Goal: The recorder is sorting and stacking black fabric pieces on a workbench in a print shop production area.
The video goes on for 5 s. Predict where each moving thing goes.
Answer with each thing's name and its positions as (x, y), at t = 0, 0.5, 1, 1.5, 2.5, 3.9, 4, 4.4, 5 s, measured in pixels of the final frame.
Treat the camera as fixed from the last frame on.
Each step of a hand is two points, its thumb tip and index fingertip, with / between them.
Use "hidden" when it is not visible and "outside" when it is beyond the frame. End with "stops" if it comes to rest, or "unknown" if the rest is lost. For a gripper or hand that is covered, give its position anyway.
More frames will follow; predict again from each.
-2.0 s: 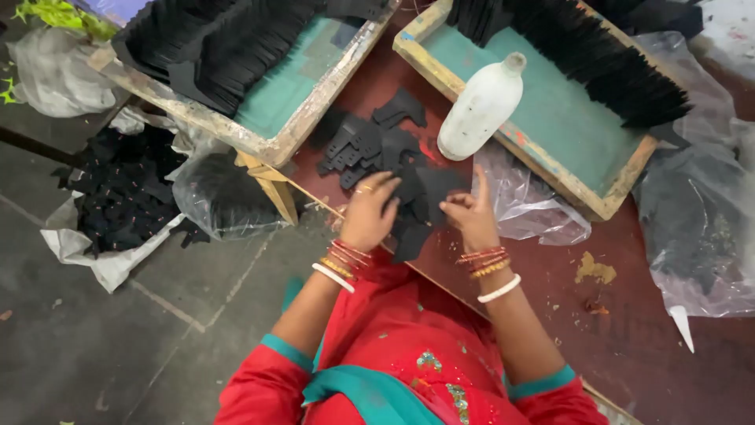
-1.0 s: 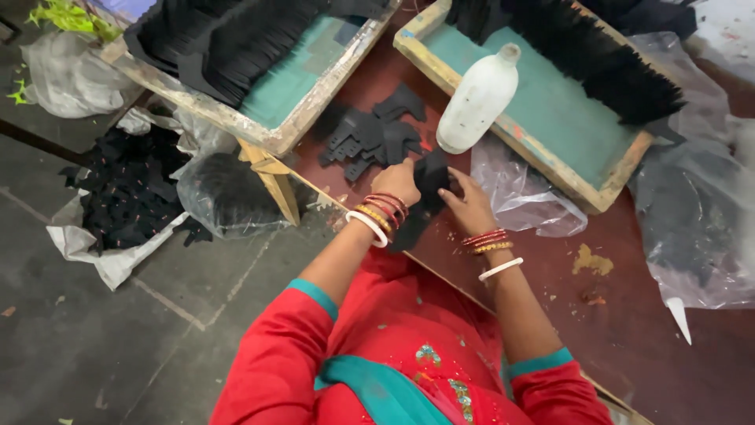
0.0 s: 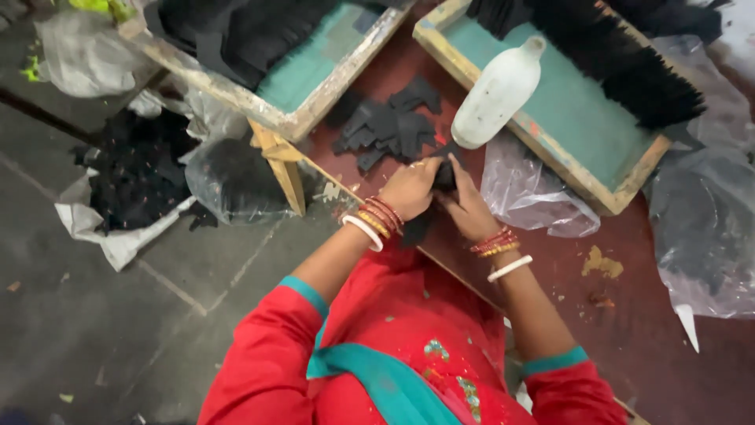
stack of black fabric pieces: (442, 177) (399, 210) (404, 199) (367, 170) (433, 184) (384, 26) outside outside outside
left hand: (429, 186)/(439, 161) (377, 166)/(356, 134) (409, 217)/(403, 192) (370, 183)/(356, 164) (423, 199)/(420, 171) (370, 157)/(360, 137) (368, 154)/(355, 132) (373, 155)/(361, 137) (375, 149)/(367, 132)
right hand: (442, 196)/(452, 154) (418, 230)/(426, 211) (417, 200)/(412, 190) (453, 178)/(449, 169) (432, 194)/(438, 168) (386, 46)/(400, 35) (374, 13)/outside outside (420, 61)/(415, 59)

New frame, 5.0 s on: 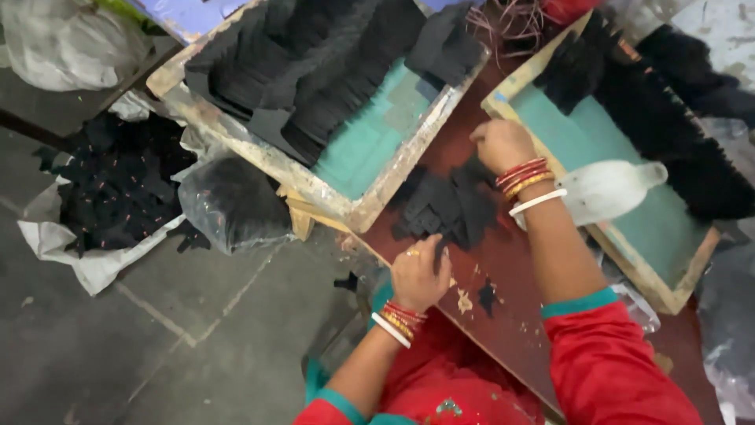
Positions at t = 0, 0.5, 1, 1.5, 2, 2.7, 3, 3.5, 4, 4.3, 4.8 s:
stack of black fabric pieces: (446, 207) (446, 207) (448, 227) (442, 232) (446, 254) (510, 275) (504, 284) (511, 291) (500, 268) (497, 281) (495, 281)
left hand: (446, 251)/(439, 234) (445, 252)/(440, 236) (430, 239)/(414, 217) (437, 255)/(412, 222) (450, 241)/(438, 227) (482, 295)/(497, 240) (485, 286)/(495, 243) (488, 297)/(495, 255) (480, 268)/(486, 229) (483, 290)/(485, 240) (474, 288)/(471, 242)
right hand: (479, 141)/(473, 137) (471, 182)/(481, 150) (459, 228)/(465, 184) (451, 249)/(463, 216) (453, 256)/(467, 219) (490, 285)/(532, 228) (484, 290)/(521, 239) (497, 290)/(505, 261) (486, 268)/(496, 233) (487, 281)/(500, 245) (479, 285)/(504, 243)

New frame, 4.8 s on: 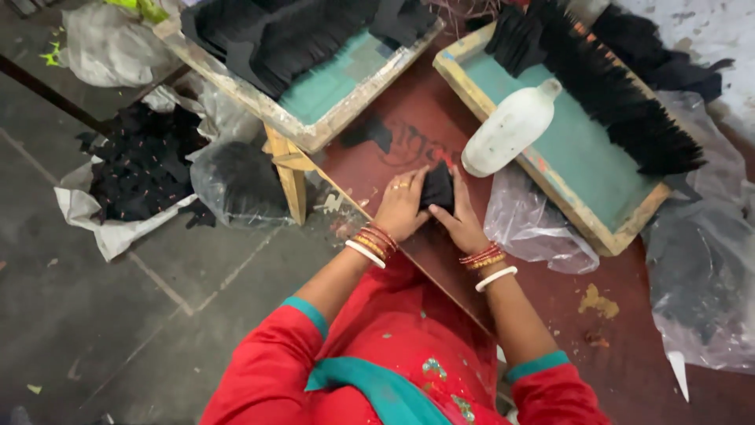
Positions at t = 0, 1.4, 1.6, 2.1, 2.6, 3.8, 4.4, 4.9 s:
white plastic bottle: (510, 129) (510, 129) (510, 129) (510, 129) (510, 129) (510, 129) (510, 129) (471, 83)
stack of black fabric pieces: (438, 189) (381, 27) (385, 14) (389, 11) (391, 17) stops
black fabric cutout: (367, 131) (367, 131) (367, 131) (367, 131) (371, 124) outside hidden hidden
left hand: (429, 213)/(424, 166) (384, 167)/(380, 149) (387, 169)/(383, 162) (386, 167)/(382, 166) (386, 158)/(383, 145) (395, 160)/(390, 162) (398, 173)/(390, 171) (401, 177)/(396, 172)
right hand: (432, 207)/(455, 167) (379, 50)/(392, 40) (378, 37)/(395, 27) (377, 33)/outside (378, 133)/(393, 116) (381, 29)/(385, 16) (495, 183)/(513, 176) (439, 124)/(472, 110)

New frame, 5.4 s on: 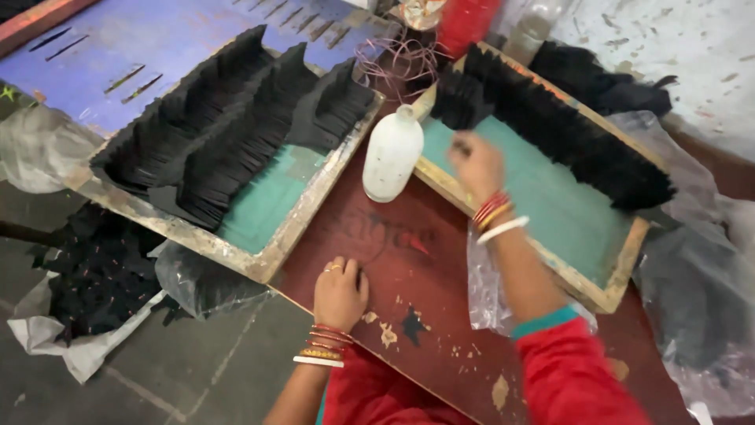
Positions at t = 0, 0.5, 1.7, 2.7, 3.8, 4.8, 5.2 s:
thick bundle of black fabric pieces: (460, 100) (455, 109) (462, 133) (524, 151) (504, 293) (511, 298) (505, 303)
left hand: (363, 275)/(355, 271) (362, 273)/(355, 271) (363, 271)/(353, 269) (458, 240)/(458, 208) (489, 322)/(492, 255) (524, 318)/(504, 259) (511, 340)/(486, 279)
right hand: (449, 152)/(456, 137) (452, 105)/(424, 96) (464, 148)/(444, 144) (507, 165)/(530, 131) (490, 337)/(530, 288) outside outside/(589, 416)

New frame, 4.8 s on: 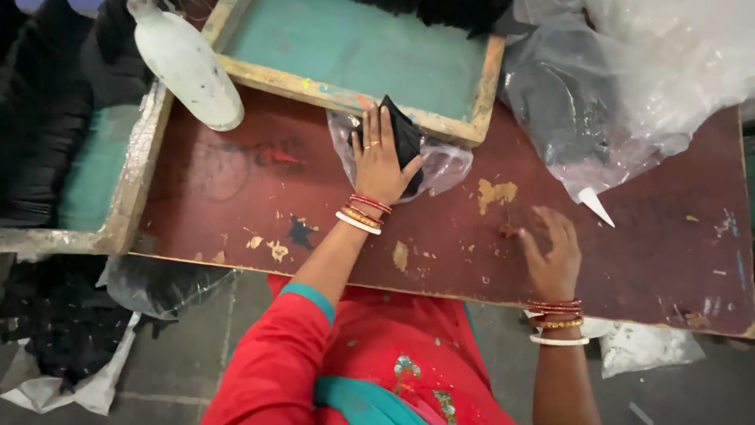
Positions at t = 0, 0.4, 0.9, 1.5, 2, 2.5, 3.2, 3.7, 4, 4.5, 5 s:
thick bundle of black fabric pieces: (400, 142) (398, 151) (400, 150) (370, 143) stops
black fabric cutout: hidden hidden hidden (379, 207) (376, 207) (372, 199) (293, 225) (293, 225) hidden hidden hidden
black fabric cutout: hidden hidden hidden hidden hidden hidden (395, 225) (393, 226) (313, 226) (292, 227) hidden
black fabric cutout: hidden hidden hidden hidden hidden hidden hidden hidden (392, 233) (383, 205) (292, 216)
left hand: (425, 157)/(380, 107) (422, 184)/(376, 137) (396, 199)/(382, 151) (367, 234)/(343, 206) (353, 251)/(345, 226) (354, 243)/(345, 220) (372, 264)/(363, 240) (370, 265)/(363, 244) (319, 258)/(291, 229) (375, 258)/(366, 237) (327, 243)/(295, 218)
right hand: (522, 231)/(536, 208) (507, 241)/(512, 218) (513, 240)/(511, 219) (448, 243)/(443, 231) (373, 250)/(363, 241) (366, 240)/(356, 229) (405, 249)/(400, 238) (392, 264)/(384, 255) (434, 241)/(431, 232) (382, 240)/(377, 232) (430, 234)/(427, 226)

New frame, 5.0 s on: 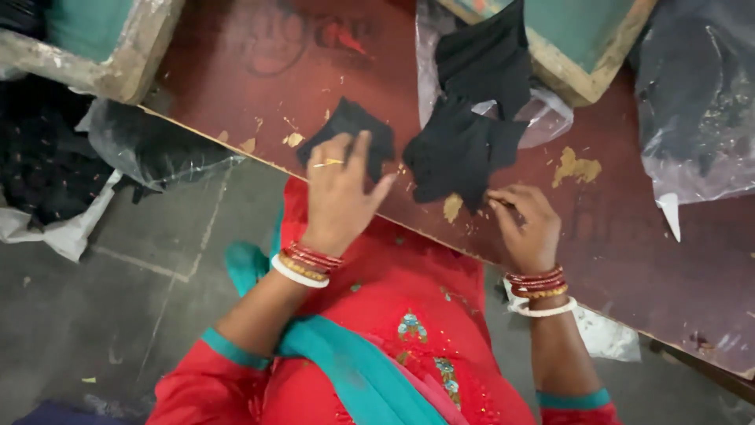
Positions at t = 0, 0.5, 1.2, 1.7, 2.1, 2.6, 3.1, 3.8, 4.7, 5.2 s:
left hand: (387, 174)/(362, 133) (433, 204)/(432, 184) (417, 192)/(411, 158) (439, 197)/(437, 179) (416, 192)/(404, 172) (439, 196)/(441, 180) (440, 208)/(437, 195) (441, 168)/(446, 151) (435, 222)/(439, 201) (358, 145)/(355, 116)
right hand: (494, 200)/(495, 191) (452, 186)/(451, 176) (484, 197)/(486, 185) (458, 189)/(456, 180) (506, 218)/(508, 208) (489, 197)/(490, 186) (466, 210)/(465, 199) (464, 160)/(463, 152) (527, 190)/(534, 182) (530, 190)/(538, 181)

